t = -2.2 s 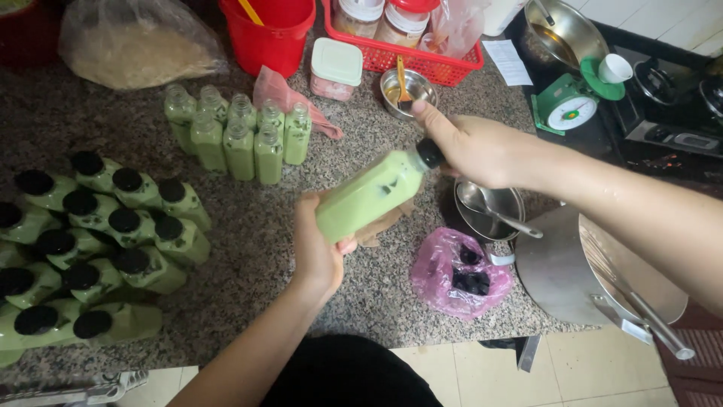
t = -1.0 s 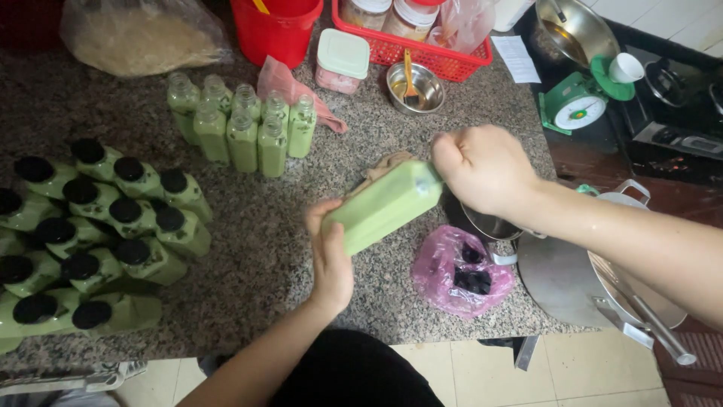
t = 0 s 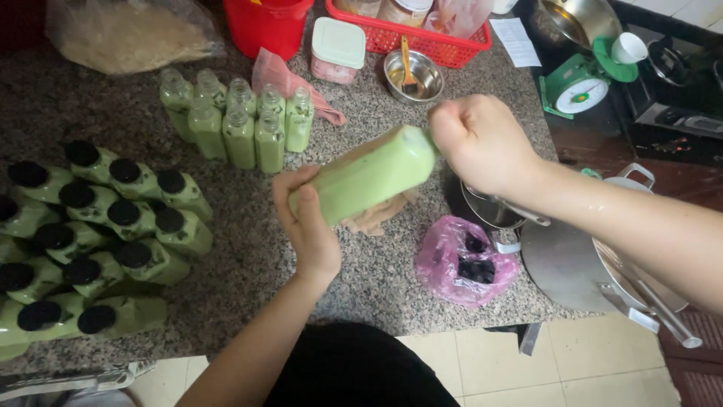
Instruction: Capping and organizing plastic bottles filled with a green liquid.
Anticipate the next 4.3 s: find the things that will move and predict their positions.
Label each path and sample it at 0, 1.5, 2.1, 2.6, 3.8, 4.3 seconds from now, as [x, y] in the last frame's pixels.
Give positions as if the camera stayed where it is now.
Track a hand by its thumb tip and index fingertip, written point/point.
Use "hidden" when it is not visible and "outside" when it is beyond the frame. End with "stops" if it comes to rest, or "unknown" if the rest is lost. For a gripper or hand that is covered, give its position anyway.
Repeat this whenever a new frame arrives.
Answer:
plastic bottle of green drink: [365, 177] [213, 211] stops
plastic bottle of green drink: [298, 121] [298, 121] [298, 121] [298, 121] [325, 188] [328, 235]
black bottle cap: hidden hidden hidden hidden [419, 232] [350, 228]
tan cleaning cloth: [378, 213] [408, 168] [400, 163] [397, 172] stops
left hand: [307, 191]/[311, 176] [397, 206]/[381, 176] [374, 204]/[396, 174] [345, 176]/[336, 150] [339, 198]/[328, 178] [346, 255]/[337, 217]
right hand: [443, 114]/[449, 140] [485, 246]/[475, 245] [489, 277]/[484, 273] [477, 249]/[481, 234] [417, 245]/[425, 230] [353, 243]/[352, 214]

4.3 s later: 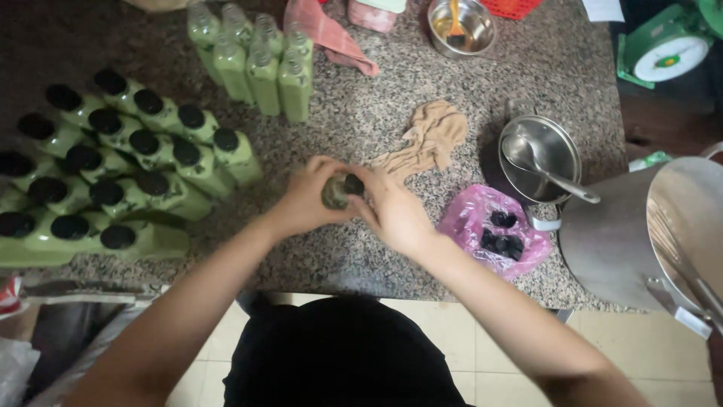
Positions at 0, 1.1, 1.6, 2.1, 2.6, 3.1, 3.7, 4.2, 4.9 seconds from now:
plastic bottle of green drink: [337, 192] [331, 197] [329, 190] [336, 238] [353, 166] [351, 211] [368, 185] [326, 183] [329, 197]
black bottle cap: [354, 185] [333, 191] [329, 182] [354, 193] [366, 185] [378, 178] hidden hidden hidden
left hand: [352, 214]/[347, 174] [348, 215]/[342, 180] [352, 207]/[331, 170] [369, 233]/[377, 189] [387, 175]/[343, 142] [382, 223]/[385, 186] [395, 206]/[391, 164] [355, 195]/[332, 169] [356, 204]/[347, 183]
right hand: [355, 201]/[356, 170] [335, 203]/[330, 183] [326, 196]/[332, 170] [344, 194]/[364, 173] [348, 125]/[394, 152] [371, 188]/[389, 160] [363, 173]/[390, 150] [318, 173]/[349, 176] [322, 191]/[335, 179]

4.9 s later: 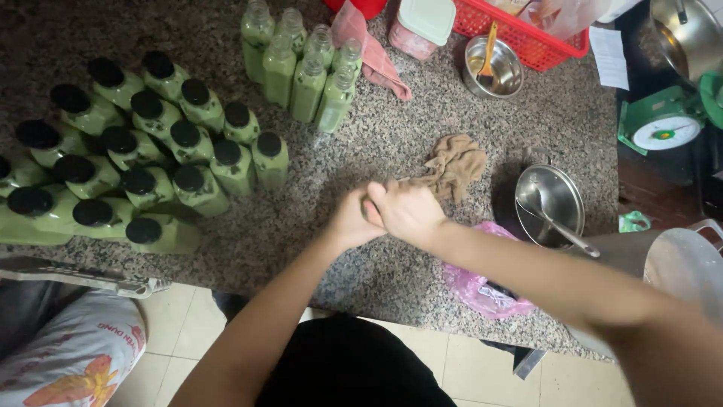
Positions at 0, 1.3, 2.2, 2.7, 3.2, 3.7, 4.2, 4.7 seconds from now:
plastic bottle of green drink: [369, 210] [420, 195] [310, 253] [324, 260] [399, 245] [399, 252] [279, 230] [263, 226]
black bottle cap: hidden hidden [304, 223] [337, 204] [395, 199] [478, 192] [292, 215] [280, 214]
tan cleaning cloth: [453, 166] [453, 166] [453, 166] [461, 174] [419, 206] [434, 195] [395, 219] [384, 167]
left hand: [393, 222]/[387, 200] [359, 189]/[351, 174] [323, 264]/[305, 226] [321, 247]/[320, 235] [399, 274]/[381, 217] [379, 258]/[415, 254] [309, 245]/[281, 216] [295, 257]/[260, 239]
right hand: [368, 204]/[382, 194] [500, 140]/[466, 173] [343, 180]/[346, 175] [429, 192]/[435, 183] [405, 211]/[414, 203] [434, 197]/[422, 173] [357, 230]/[381, 198] [355, 177]/[359, 156]

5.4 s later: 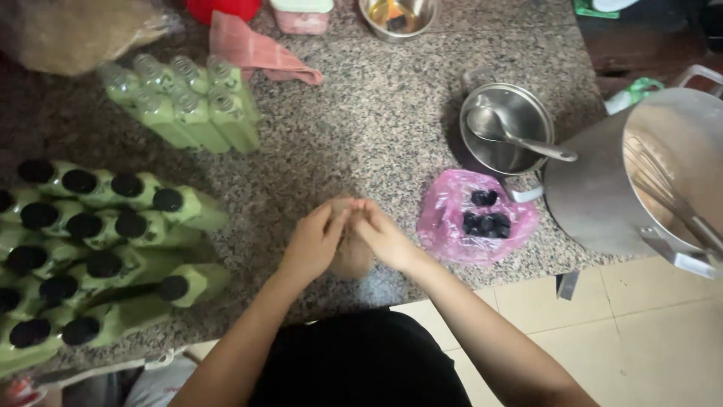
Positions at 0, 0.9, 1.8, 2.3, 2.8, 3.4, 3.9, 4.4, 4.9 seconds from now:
tan cleaning cloth: [350, 241] [393, 63] [352, 178] [349, 150] [349, 148] [345, 238] [350, 215] [363, 111] [362, 90]
left hand: [346, 212]/[347, 197] outside [310, 172]/[310, 141] [292, 153]/[293, 147] [288, 195]/[299, 192] [314, 219]/[323, 185] [349, 239]/[351, 209] [362, 128]/[360, 102] [365, 104]/[360, 81]
right hand: [354, 218]/[347, 208] [481, 26]/[510, 2] [412, 171]/[411, 160] [431, 145]/[426, 141] [440, 205]/[420, 200] [388, 217]/[387, 199] [353, 243]/[359, 207] [366, 127]/[373, 102] [368, 103]/[372, 81]

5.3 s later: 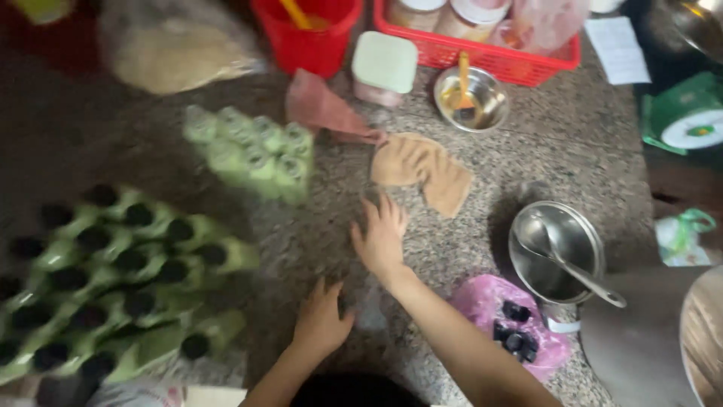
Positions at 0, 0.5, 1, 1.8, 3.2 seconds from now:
plastic bottle of green drink: [291, 179] [292, 187] [384, 289] [393, 293] [350, 349]
left hand: [354, 306]/[341, 283] [326, 332]/[319, 306] [359, 335]/[345, 288] [419, 317]/[405, 283] [356, 396]/[349, 343]
right hand: [356, 223]/[372, 196] [289, 191]/[303, 168] [380, 302]/[394, 279] [510, 314]/[502, 298] outside/[339, 369]

